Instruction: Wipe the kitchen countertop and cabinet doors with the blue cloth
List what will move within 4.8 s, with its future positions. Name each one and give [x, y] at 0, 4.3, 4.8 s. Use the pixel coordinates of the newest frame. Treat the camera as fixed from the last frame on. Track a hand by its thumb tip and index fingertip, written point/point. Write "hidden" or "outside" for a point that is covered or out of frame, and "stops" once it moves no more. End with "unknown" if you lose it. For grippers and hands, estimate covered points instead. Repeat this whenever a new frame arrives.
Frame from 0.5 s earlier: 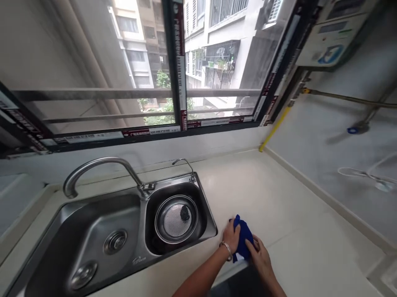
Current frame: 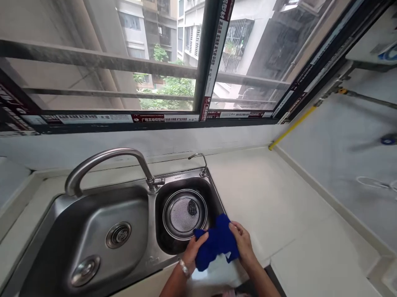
blue cloth: [216, 243] [240, 224] [277, 216]
right hand: [230, 224]/[227, 226] [237, 228]/[228, 218] [273, 206]/[280, 201]

